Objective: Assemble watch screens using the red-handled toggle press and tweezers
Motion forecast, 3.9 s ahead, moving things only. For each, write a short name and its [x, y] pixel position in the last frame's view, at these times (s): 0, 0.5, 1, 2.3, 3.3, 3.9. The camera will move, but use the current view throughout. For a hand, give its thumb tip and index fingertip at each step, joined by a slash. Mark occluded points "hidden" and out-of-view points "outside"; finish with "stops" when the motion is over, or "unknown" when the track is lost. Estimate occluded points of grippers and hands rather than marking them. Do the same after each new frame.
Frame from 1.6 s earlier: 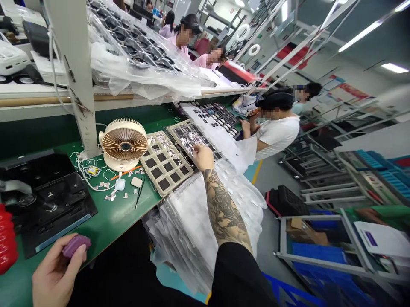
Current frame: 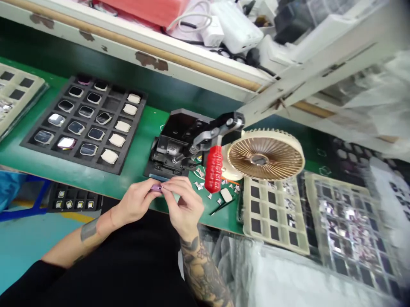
purple watch case: [157, 188] [162, 190] [173, 192] [177, 194] [155, 182] [151, 178]
red toggle press handle: [214, 169] [214, 169] [214, 169] [214, 169] [238, 186] [206, 172]
left hand: [160, 190]/[162, 193] [166, 191]/[164, 196] [172, 195]/[178, 194] [170, 200]/[180, 187] [157, 188]/[156, 178] [151, 184]/[151, 172]
right hand: [164, 189]/[162, 187] [166, 198]/[165, 184] [178, 198]/[177, 191] [175, 194]/[181, 182] [230, 187]/[210, 150] [171, 174]/[164, 163]

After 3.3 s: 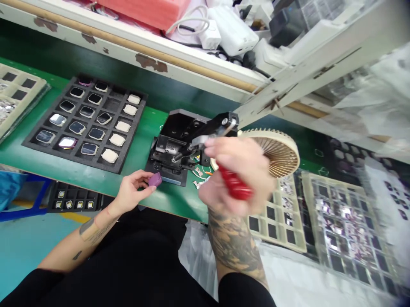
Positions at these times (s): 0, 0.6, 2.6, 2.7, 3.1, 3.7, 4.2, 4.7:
red toggle press handle: [233, 180] [204, 168] stops
black tweezers: [221, 204] [221, 204] [221, 204] [221, 204] [223, 206] [207, 208] [200, 209] [193, 202]
watch screen with yellow-taped battery: [104, 118] [104, 118] [104, 118] [108, 121] [125, 138] [161, 172] [168, 187] [168, 187]
white watch case: hidden [167, 164] [118, 92] stops
left hand: [157, 185]/[156, 176] [151, 182]/[151, 170] [110, 104]/[103, 104] unknown
right hand: [226, 180]/[208, 146] [170, 173]/[163, 161] [243, 205]/[243, 197] [246, 213]/[244, 204] [222, 207]/[230, 197] [204, 205]/[203, 198] [185, 201]/[186, 195] [186, 200]/[182, 196]

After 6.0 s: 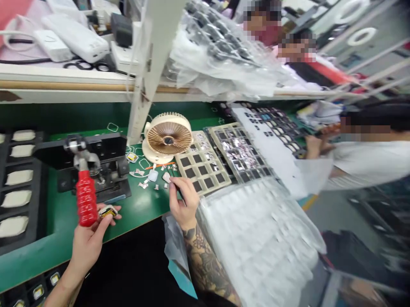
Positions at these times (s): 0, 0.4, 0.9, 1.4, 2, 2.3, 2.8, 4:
watch screen with yellow-taped battery: [108, 212] [122, 209] [121, 211] [120, 209] [118, 209] [119, 210] [119, 211] [124, 211]
left hand: [111, 212]/[107, 208] [127, 212]/[123, 203] [124, 214]/[122, 205] [124, 209]/[128, 203] [121, 214]/[119, 206] [123, 213]/[119, 205] [124, 214]/[121, 206] [125, 211]/[128, 209]
right hand: [174, 185]/[169, 179] [174, 200]/[176, 187] [247, 167]/[243, 163] [237, 159]/[237, 161] [248, 161]/[246, 161] [235, 163]/[232, 160] [222, 166]/[218, 165] [183, 195]/[180, 185]

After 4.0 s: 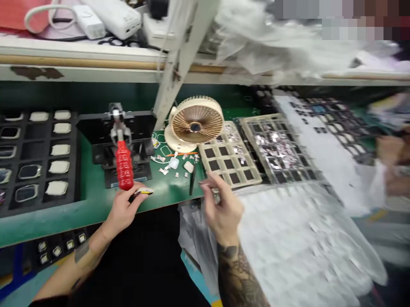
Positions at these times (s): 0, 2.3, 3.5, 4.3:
red toggle press handle: [124, 165] [124, 165] [144, 160] [109, 38]
watch screen with yellow-taped battery: [143, 192] [138, 185] [126, 186] [118, 194]
white watch back cover: hidden [200, 195] [126, 186] [118, 194]
left hand: [145, 192]/[147, 191] [141, 183]/[137, 178] [118, 185]/[121, 176] [118, 200]/[115, 191]
right hand: [207, 184]/[204, 174] [188, 203]/[188, 192] [140, 174]/[138, 164] [138, 179]/[134, 154]

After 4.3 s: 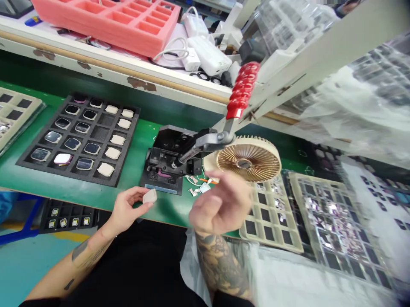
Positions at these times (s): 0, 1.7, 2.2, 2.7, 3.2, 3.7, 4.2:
purple watch case: [165, 174] [108, 120] stops
red toggle press handle: [243, 90] hidden [197, 180] stops
black tweezers: [218, 217] [218, 217] [221, 220] [225, 223] [206, 219] [196, 206] [206, 206]
watch screen with yellow-taped battery: [149, 197] [165, 174] hidden hidden hidden hidden hidden
watch screen with yellow-taped battery: [92, 148] [92, 148] [103, 159] [116, 172] [166, 197] [166, 201] [169, 197]
white watch back cover: [149, 197] [165, 174] hidden hidden hidden hidden hidden
left hand: [152, 203]/[150, 193] [108, 116]/[107, 116] unknown

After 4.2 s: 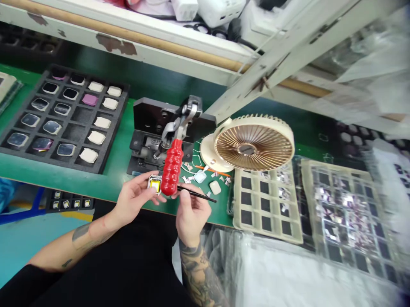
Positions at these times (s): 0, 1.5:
watch screen with yellow-taped battery: [154, 184] [168, 198]
left hand: [157, 185]/[160, 172] [116, 181]/[117, 168]
right hand: [181, 189]/[180, 185] [151, 210]/[149, 201]

